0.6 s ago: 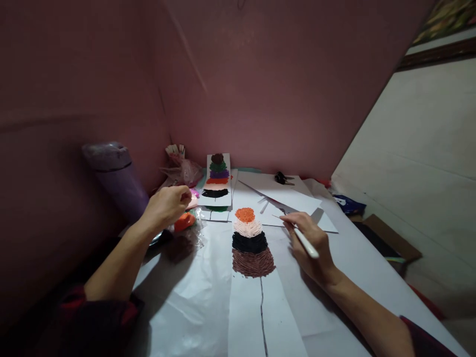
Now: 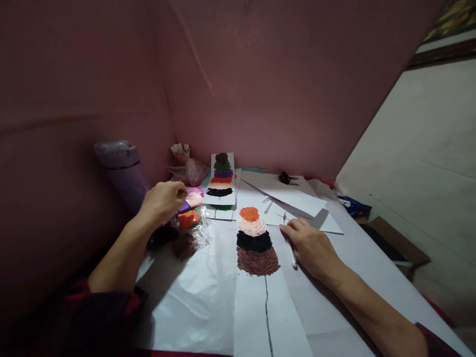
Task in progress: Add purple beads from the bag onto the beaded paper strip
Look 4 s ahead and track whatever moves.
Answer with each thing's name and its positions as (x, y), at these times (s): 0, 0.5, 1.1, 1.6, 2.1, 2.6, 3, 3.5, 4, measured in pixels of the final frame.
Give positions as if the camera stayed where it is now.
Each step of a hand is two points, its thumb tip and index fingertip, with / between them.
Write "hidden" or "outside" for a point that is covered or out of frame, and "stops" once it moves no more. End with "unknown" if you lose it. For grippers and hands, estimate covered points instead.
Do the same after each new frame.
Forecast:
metal fork with patterned handle: (291, 244) (288, 224) stops
left hand: (183, 193)/(186, 197) (168, 198)/(177, 196) (183, 204)/(188, 206) (179, 207)/(184, 205) (178, 208)/(187, 204) (183, 207)/(187, 207) (177, 197)/(187, 193) (178, 191)/(186, 190) (187, 195)/(193, 201)

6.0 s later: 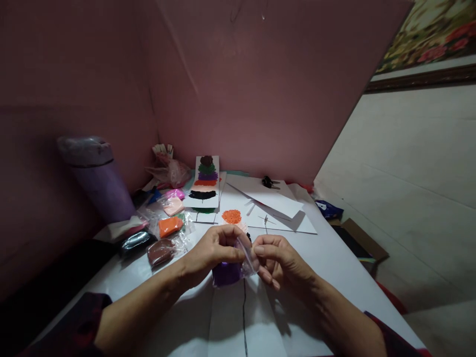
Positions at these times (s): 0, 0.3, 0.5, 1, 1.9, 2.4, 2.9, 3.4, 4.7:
clear bag of purple beads: (231, 268) (231, 268) (231, 268) (231, 267) (230, 270) (230, 269) (230, 268) (236, 270) (245, 236)
left hand: (251, 259)/(250, 251) (252, 258)/(248, 251) (253, 258)/(247, 251) (248, 258)/(247, 252) (249, 258)/(247, 256) (252, 255)/(245, 253) (249, 254)/(243, 251) (251, 254)/(246, 258) (244, 257)/(240, 265)
right hand: (253, 247)/(256, 259) (251, 248)/(256, 258) (248, 251)/(252, 259) (249, 250)/(252, 264) (248, 255)/(252, 263) (248, 250)/(252, 262) (248, 251)/(250, 262) (242, 260)/(248, 262) (257, 257)/(251, 267)

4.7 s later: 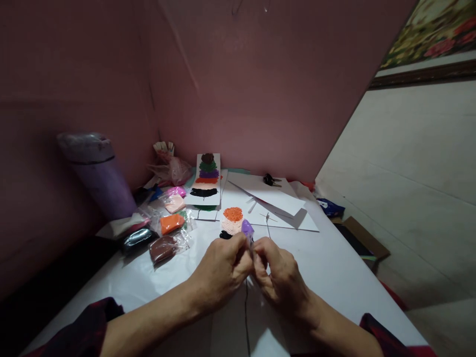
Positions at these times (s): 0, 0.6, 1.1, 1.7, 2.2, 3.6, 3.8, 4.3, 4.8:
left hand: (246, 254)/(242, 261) (246, 248)/(242, 261) (247, 251)/(240, 264) (244, 223)/(237, 211) (252, 229)/(245, 235) (250, 228)/(242, 228) stops
right hand: (259, 253)/(253, 264) (261, 244)/(257, 253) (262, 248)/(246, 234) (258, 238)/(252, 231) (254, 240)/(250, 241) (257, 244)/(254, 239) (258, 245)/(254, 238) (257, 243)/(255, 248) (255, 253)/(244, 234)

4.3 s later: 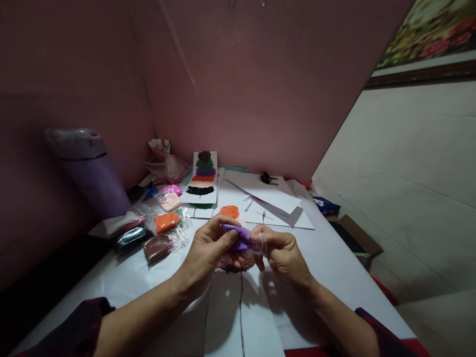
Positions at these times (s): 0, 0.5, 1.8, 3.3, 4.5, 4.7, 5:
left hand: (244, 230)/(238, 229) (244, 229)/(238, 227) (251, 236)/(234, 237) (235, 234)/(233, 237) stops
right hand: (252, 241)/(250, 246) (249, 252)/(239, 233) (250, 236)/(246, 240) (250, 235)/(254, 239) (246, 240)/(248, 236) (247, 238)/(243, 234) (249, 239)/(249, 233)

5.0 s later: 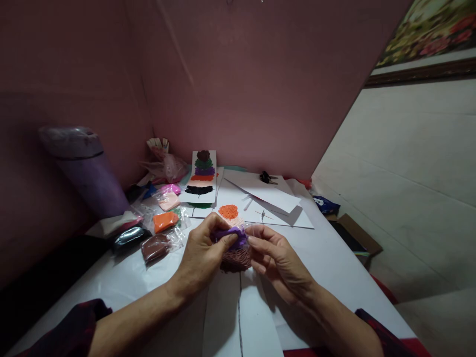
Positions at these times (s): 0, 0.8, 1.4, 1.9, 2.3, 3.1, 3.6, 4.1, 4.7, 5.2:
left hand: (236, 234)/(229, 236) (237, 234)/(229, 237) (237, 234)/(229, 237) (235, 232)/(227, 235) (237, 231)/(226, 235) (238, 224)/(227, 230) (235, 226)/(228, 232) (236, 232)/(234, 234) stops
right hand: (247, 238)/(248, 233) (247, 239)/(244, 234) (248, 241)/(244, 236) (246, 240)/(248, 232) (247, 235)/(241, 233) (243, 247)/(239, 225) (246, 250)/(237, 225) (247, 249)/(241, 229) (244, 247)/(238, 230) (241, 254)/(237, 240)

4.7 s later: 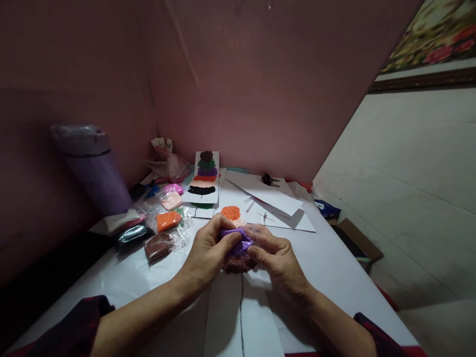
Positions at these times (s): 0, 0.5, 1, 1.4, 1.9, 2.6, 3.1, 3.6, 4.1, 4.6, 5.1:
right hand: (248, 248)/(241, 231) (244, 255)/(241, 240) (245, 252)/(239, 237) (248, 250)/(242, 239) (259, 230)/(250, 235) (252, 241)/(248, 242) (254, 241)/(249, 251) (253, 243)/(244, 237) (252, 244)/(251, 245) (254, 246)/(244, 235) (253, 251)/(255, 249)

